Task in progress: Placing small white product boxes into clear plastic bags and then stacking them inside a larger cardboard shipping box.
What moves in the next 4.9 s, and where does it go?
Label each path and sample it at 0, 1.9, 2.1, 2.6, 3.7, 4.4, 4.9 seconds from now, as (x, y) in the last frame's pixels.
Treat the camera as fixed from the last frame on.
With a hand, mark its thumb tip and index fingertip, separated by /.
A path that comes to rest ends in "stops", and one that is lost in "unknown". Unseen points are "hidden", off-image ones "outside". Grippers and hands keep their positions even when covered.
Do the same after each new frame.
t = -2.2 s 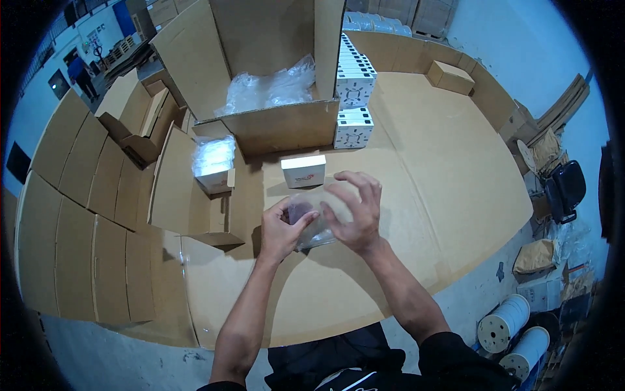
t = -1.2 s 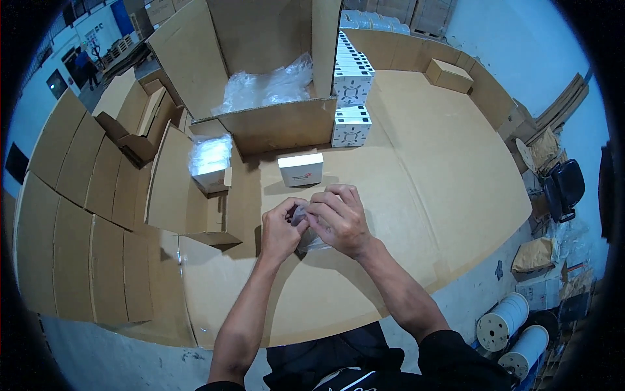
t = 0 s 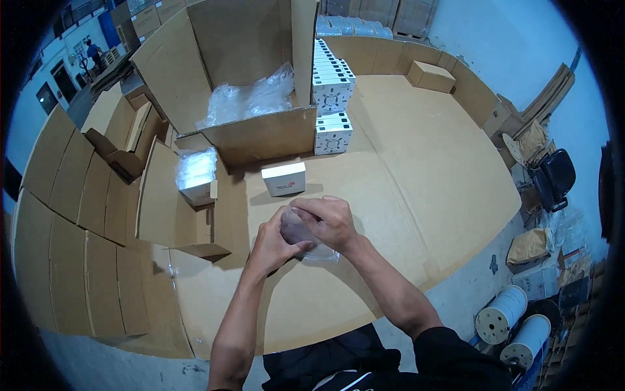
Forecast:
clear plastic bag: (305, 235) hidden (286, 217) stops
small white product box: (284, 180) (284, 180) (283, 178) (283, 179) (301, 152) (289, 172) (288, 184)
right hand: (298, 212)/(295, 205) (315, 170)/(306, 159) (311, 171)/(302, 159) (299, 180)/(297, 161) (327, 163)/(332, 157) (317, 171)/(321, 163) (313, 176)/(318, 168)

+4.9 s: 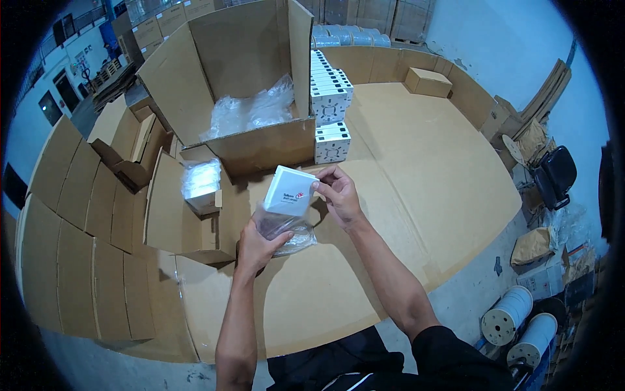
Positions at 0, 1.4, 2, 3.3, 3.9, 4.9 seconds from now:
small white product box: (290, 193) (279, 206) (285, 221) stops
left hand: (291, 235)/(276, 212) (271, 206)/(269, 201) (250, 202)/(262, 192) (273, 213)/(275, 208) (269, 211)/(264, 216) (266, 210)/(259, 201)
right hand: (314, 185)/(318, 176) (303, 191)/(300, 191) (304, 189)/(301, 188) (297, 207)/(294, 207) (296, 209)/(308, 213) (294, 221)/(289, 209)

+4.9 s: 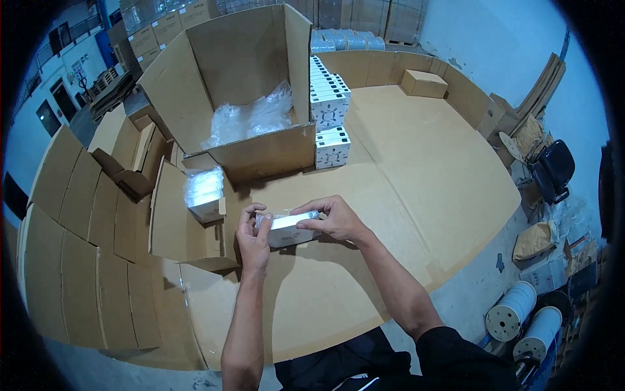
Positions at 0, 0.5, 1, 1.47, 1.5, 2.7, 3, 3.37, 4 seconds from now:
clear plastic bag: (290, 228) (293, 228) (293, 230) (287, 180) (279, 176) (207, 199) (205, 207) (210, 213) (207, 213)
small white product box: (290, 230) (293, 229) (295, 230) (289, 181) (281, 177) (209, 199) (206, 208) (211, 215) (208, 215)
left hand: (270, 216)/(262, 206) (285, 226)/(280, 216) (297, 229)/(289, 222) (294, 246)/(279, 225) (294, 247)/(281, 228) (305, 247)/(302, 236) (305, 248)/(302, 238) (305, 250)/(301, 236) (297, 252)/(292, 234)
right hand: (298, 226)/(293, 214) (302, 225)/(297, 215) (312, 226)/(309, 214) (317, 185)/(313, 175) (309, 183)/(305, 173) (237, 194)/(229, 181) (234, 198)/(222, 186) (234, 202)/(221, 198) (243, 222)/(230, 191)

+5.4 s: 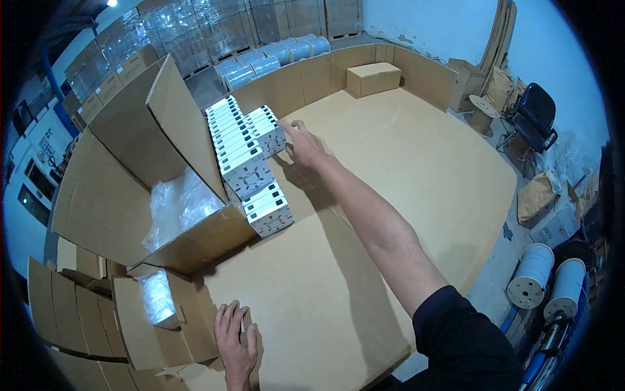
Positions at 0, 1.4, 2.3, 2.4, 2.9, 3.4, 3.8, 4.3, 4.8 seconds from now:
small white product box: hidden (314, 212) (231, 282) (232, 278) (236, 280) (238, 284) (231, 293) stops
left hand: (251, 329)/(245, 312) (252, 302)/(243, 287) (216, 289)/(218, 277) (225, 289)/(217, 275) (233, 294)/(216, 277) (234, 298)/(217, 283) (205, 305)/(188, 292) (187, 179)/(179, 176) (194, 178)/(191, 182)
right hand: (290, 148)/(279, 124) (330, 211)/(324, 196) (253, 282)/(243, 275) (257, 278)/(251, 272) (260, 280)/(256, 258) (270, 282)/(257, 262) (285, 271)/(270, 254) (292, 287)/(277, 279) (292, 289)/(280, 283)

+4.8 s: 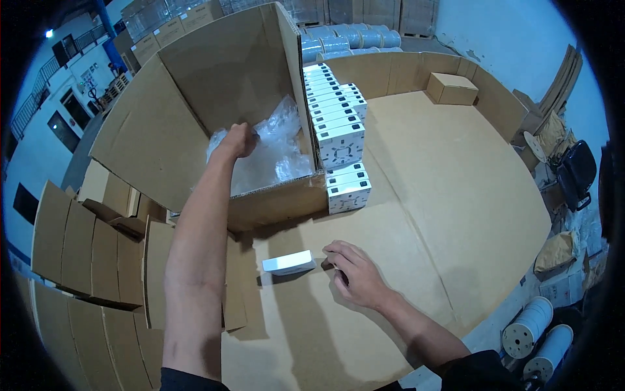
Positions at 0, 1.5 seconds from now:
clear plastic bag: (256, 149) (293, 294)
left hand: (253, 136)/(248, 139) (265, 289)/(270, 286)
right hand: (339, 273)/(330, 265) (320, 275)/(318, 279)

